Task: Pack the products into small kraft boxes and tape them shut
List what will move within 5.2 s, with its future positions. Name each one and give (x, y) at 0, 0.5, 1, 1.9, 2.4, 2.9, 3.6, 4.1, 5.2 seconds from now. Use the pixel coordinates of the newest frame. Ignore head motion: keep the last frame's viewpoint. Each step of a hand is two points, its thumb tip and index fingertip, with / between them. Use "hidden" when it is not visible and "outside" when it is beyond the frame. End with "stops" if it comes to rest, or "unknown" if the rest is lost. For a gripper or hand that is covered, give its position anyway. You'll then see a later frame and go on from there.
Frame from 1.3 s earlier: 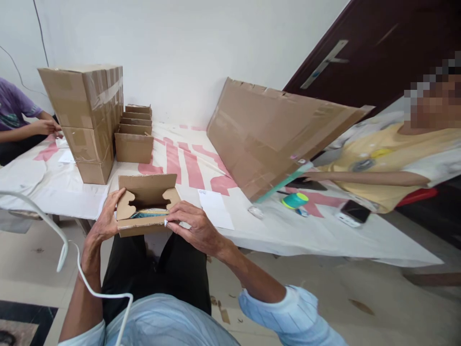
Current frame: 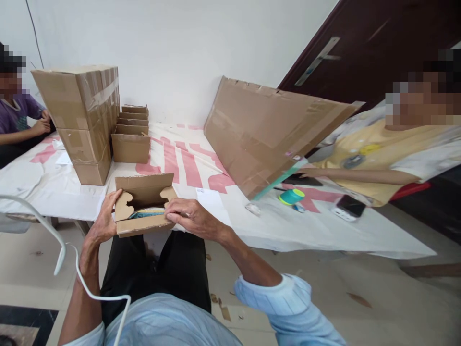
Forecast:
open small kraft box: (144, 206) (140, 206) (142, 207) (157, 200) (159, 199) (149, 195) (135, 202) (134, 207) (140, 168)
teal snack packet: (147, 213) (147, 213) (147, 213) (147, 213) (147, 213) (147, 213) (147, 213) hidden (163, 192)
left hand: (133, 223)/(124, 190) (132, 227)/(123, 192) (131, 225)/(122, 192) (127, 221)/(117, 188) (124, 218)/(114, 185) (121, 216)/(109, 187) (124, 229)/(118, 197) (126, 232)/(121, 199) (127, 187)/(119, 177)
right hand: (166, 214)/(168, 224) (157, 213)/(159, 215) (167, 200)/(164, 193) (205, 207)/(207, 206) (202, 218)/(202, 221) (175, 209)/(177, 207) (170, 186)/(166, 193) unknown

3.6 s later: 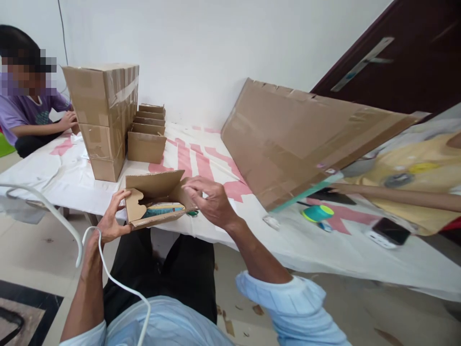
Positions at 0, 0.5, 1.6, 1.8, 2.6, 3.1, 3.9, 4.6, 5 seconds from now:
open small kraft box: (156, 200) (155, 205) (160, 166) (177, 165) (177, 165) (177, 165) (177, 165) (161, 170) (166, 167)
teal snack packet: (163, 209) hidden (180, 193) (173, 207) (161, 208) (180, 168) (172, 204) (218, 197) (221, 181)
left hand: (135, 225)/(131, 193) (137, 228)/(135, 195) (140, 183)/(133, 173) (144, 199)/(145, 195) (151, 207)/(147, 207) (154, 173)/(149, 172) (157, 199)/(150, 199) (139, 179)/(134, 163) (137, 184)/(135, 185)

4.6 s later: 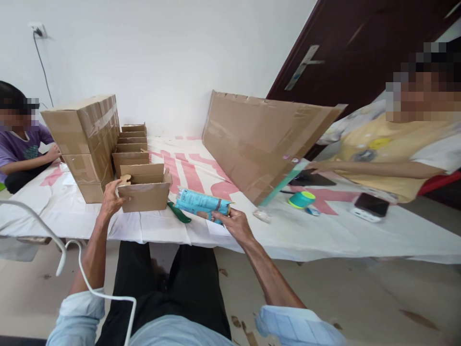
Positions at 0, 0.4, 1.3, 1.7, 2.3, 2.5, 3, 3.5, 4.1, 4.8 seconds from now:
open small kraft box: (144, 188) (145, 186) (139, 195) (145, 182) (144, 161) (144, 161) (148, 157) (145, 156) stops
teal snack packet: (203, 205) (204, 189) (138, 170) (138, 167) hidden hidden hidden hidden hidden hidden
left hand: (130, 199)/(123, 183) (128, 203)/(126, 204) (104, 228)/(107, 230) (113, 216)/(116, 219) (122, 183)/(119, 180) (121, 187)/(112, 179) (145, 187)/(142, 196) (142, 182)/(139, 191) stops
right hand: (209, 212)/(214, 215) (209, 195)/(216, 203) (144, 174)/(149, 177) unknown

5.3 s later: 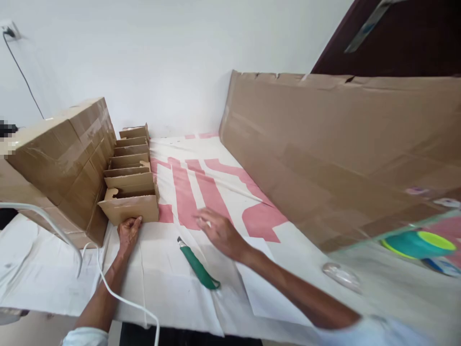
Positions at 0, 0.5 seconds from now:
right hand: (195, 219)/(188, 221) (142, 158)/(145, 166)

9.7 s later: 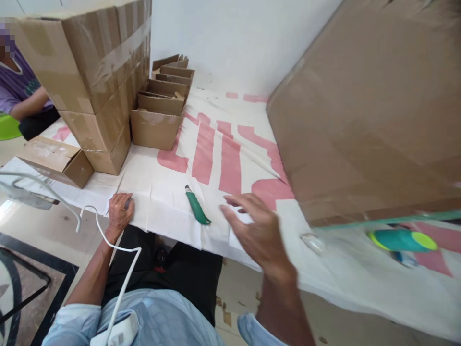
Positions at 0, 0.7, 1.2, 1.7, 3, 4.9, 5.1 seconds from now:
taped small kraft box: (56, 161) (56, 161) (56, 161) (56, 161) (56, 161) (64, 177) hidden
left hand: (130, 200)/(133, 197) (130, 196)/(131, 193) (132, 201)/(132, 190) (126, 203)/(124, 191) (124, 211)/(124, 202) (43, 175)/(30, 170) unknown
right hand: (218, 208)/(218, 199) (205, 217)/(203, 210) (215, 227)/(212, 214) (212, 224)/(207, 214) (225, 218)/(230, 211) (198, 218)/(201, 213) (199, 218)/(201, 213)

